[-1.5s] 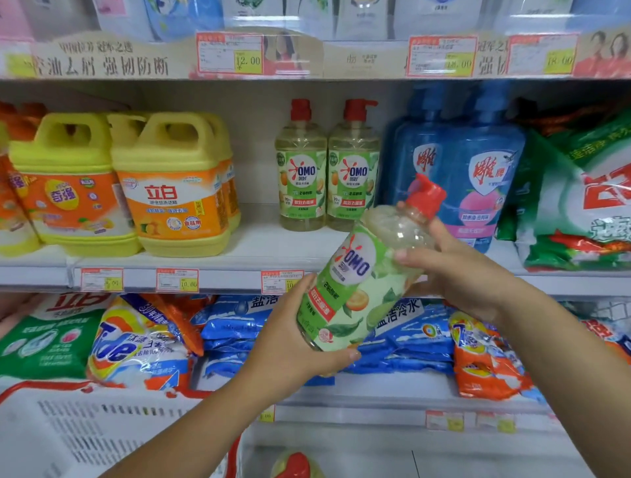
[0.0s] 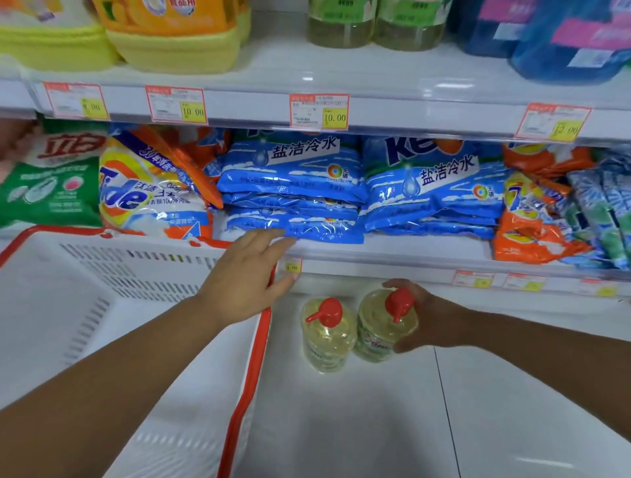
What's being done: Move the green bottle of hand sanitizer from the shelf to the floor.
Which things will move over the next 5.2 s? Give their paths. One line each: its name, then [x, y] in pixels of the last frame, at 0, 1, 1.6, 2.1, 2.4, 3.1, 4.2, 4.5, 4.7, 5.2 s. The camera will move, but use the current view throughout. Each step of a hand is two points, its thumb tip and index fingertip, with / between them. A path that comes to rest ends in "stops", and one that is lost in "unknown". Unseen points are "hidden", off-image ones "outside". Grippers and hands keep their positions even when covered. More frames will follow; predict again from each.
green OMO bottle with red pump: [385, 323] hidden hidden [473, 306] stops
green OMO bottle with red pump: [411, 20] outside outside outside outside outside outside [614, 53] outside [464, 322]
left hand: [297, 274]/[291, 243] [359, 69]/[344, 66] [367, 58]/[343, 26] [419, 130]/[404, 4] [435, 157]/[418, 55] [486, 162]/[436, 44] [455, 189]/[425, 58] [463, 224]/[423, 92] [443, 273]/[439, 196] [402, 312]/[403, 281]
right hand: [393, 353]/[382, 285] outside outside outside outside outside outside [578, 54]/[577, 1] [553, 167]/[577, 97] [441, 337]/[459, 290]

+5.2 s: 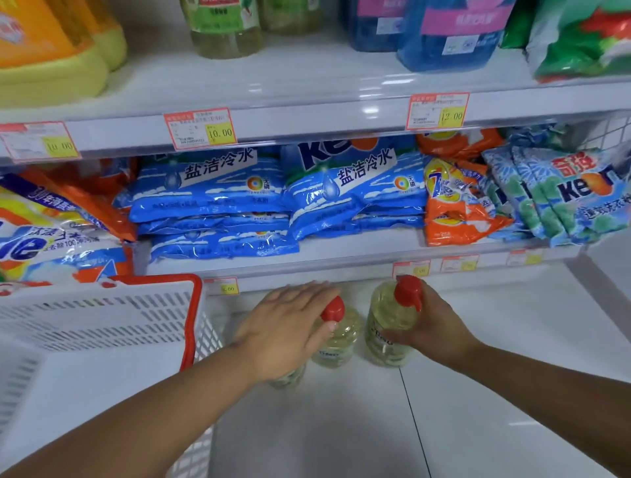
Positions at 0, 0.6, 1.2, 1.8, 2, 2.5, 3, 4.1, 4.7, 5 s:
green OMO bottle with red pump: [223, 25] [223, 25] outside outside outside [278, 100] [303, 131] [298, 84] [278, 182] [264, 368]
left hand: [332, 321]/[335, 287] [300, 187]/[296, 150] [209, 121]/[187, 81] [204, 116]/[179, 69] [189, 102]/[114, 8] [287, 214]/[262, 144] [286, 221]/[290, 162] [288, 226]/[258, 100] [265, 307]/[219, 176] [210, 389]/[212, 329]
right hand: [380, 336]/[393, 285] [403, 242]/[382, 220] outside outside outside [251, 22]/outside [340, 46]/outside [312, 40]/outside [305, 173]/[282, 84] [294, 384]/[270, 275]

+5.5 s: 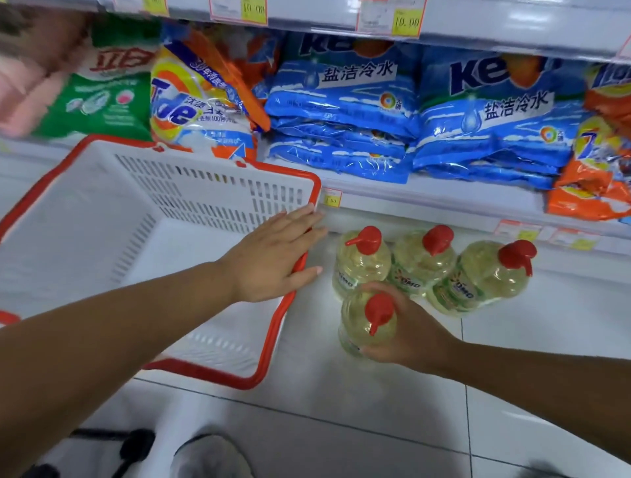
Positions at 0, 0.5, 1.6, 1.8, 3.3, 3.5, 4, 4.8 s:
green OMO bottle with red pump: [368, 320] [381, 318] hidden hidden hidden hidden hidden hidden
left hand: [320, 266]/[325, 225] [408, 117]/[409, 59] outside outside [497, 100]/outside [559, 47]/outside [522, 42]/outside [557, 22]/outside
right hand: [361, 353]/[357, 289] [418, 257]/[389, 229] outside outside outside outside outside outside

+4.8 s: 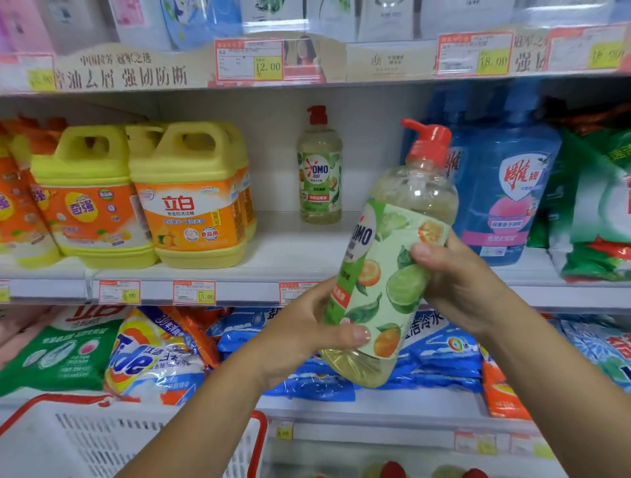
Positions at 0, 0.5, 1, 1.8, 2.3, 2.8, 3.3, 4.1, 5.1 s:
green OMO bottle with red pump: [392, 264] [354, 223] [364, 190] [364, 171] [366, 162] stops
green OMO bottle with red pump: [319, 171] [319, 171] [319, 171] [319, 171] [319, 171] [313, 168] [311, 172] [336, 190] [415, 263]
left hand: [377, 348]/[372, 291] [380, 317]/[333, 239] [308, 264]/[297, 252] [304, 269]/[296, 262] [300, 261]/[299, 266] [288, 260]/[285, 262] [286, 260]/[284, 263] [321, 280]/[277, 216] [392, 369]/[377, 303]
right hand: [400, 256]/[387, 212] [325, 294]/[366, 227] [352, 235]/[377, 180] [362, 194]/[379, 169] [326, 217]/[334, 192] [313, 199]/[324, 183] [293, 198]/[324, 177] [308, 228]/[347, 169] [431, 266]/[401, 216]

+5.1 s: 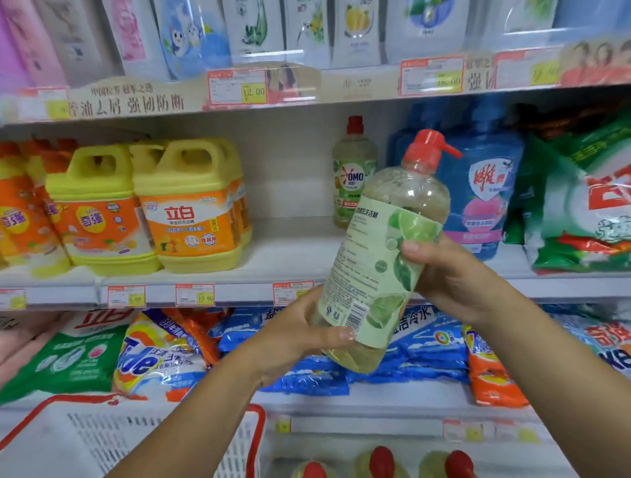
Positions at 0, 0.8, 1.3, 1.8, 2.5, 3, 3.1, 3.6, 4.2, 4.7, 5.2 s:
green OMO bottle with red pump: [314, 470] [314, 470] [314, 470] [314, 470] [314, 470] [314, 470] [314, 470] [314, 470] [314, 470] [314, 470] [300, 458]
green OMO bottle with red pump: [385, 258] [355, 228] [366, 242] [306, 190] [296, 194] [308, 184] [308, 184] [307, 178] [306, 221] stops
left hand: [365, 350]/[358, 297] [364, 304]/[323, 254] [366, 319]/[341, 258] [306, 264]/[278, 214] [274, 266]/[273, 262] [273, 268]/[273, 265] [274, 267]/[274, 265] [274, 268]/[274, 267] [288, 308]/[284, 278] [266, 460]/[266, 414] outside/[278, 392]
right hand: [391, 259]/[377, 218] [348, 224]/[410, 177] [355, 259]/[367, 210] [287, 231]/[321, 174] [279, 212]/[316, 179] [297, 213]/[323, 190] [295, 211]/[326, 187] [292, 203]/[327, 191] [318, 220]/[323, 198] outside/[314, 461] [307, 442]/[302, 416]

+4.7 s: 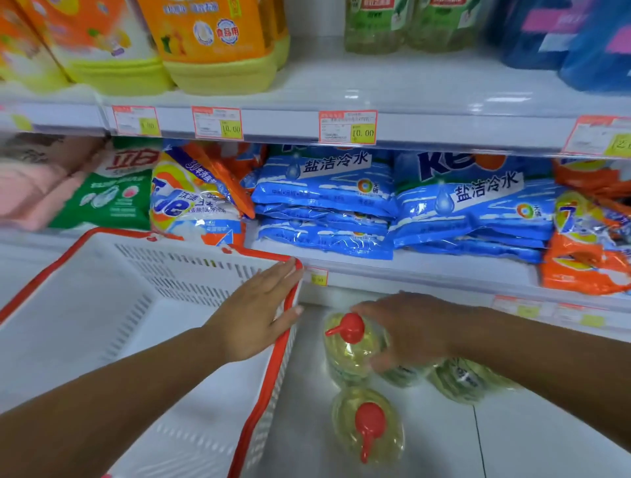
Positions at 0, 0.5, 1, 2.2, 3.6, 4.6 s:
green OMO bottle with red pump: [402, 373] [402, 373] hidden hidden [406, 310] outside
green OMO bottle with red pump: [352, 348] [349, 310] [402, 66] outside outside outside
left hand: [303, 307]/[303, 268] [312, 327]/[317, 248] [385, 154]/[362, 58] [341, 119]/[330, 90] [373, 347]/[379, 268] [354, 86]/[328, 52]
right hand: [363, 365]/[351, 314] [350, 297]/[346, 273] [353, 145]/[382, 34] outside [411, 285]/[408, 250] outside

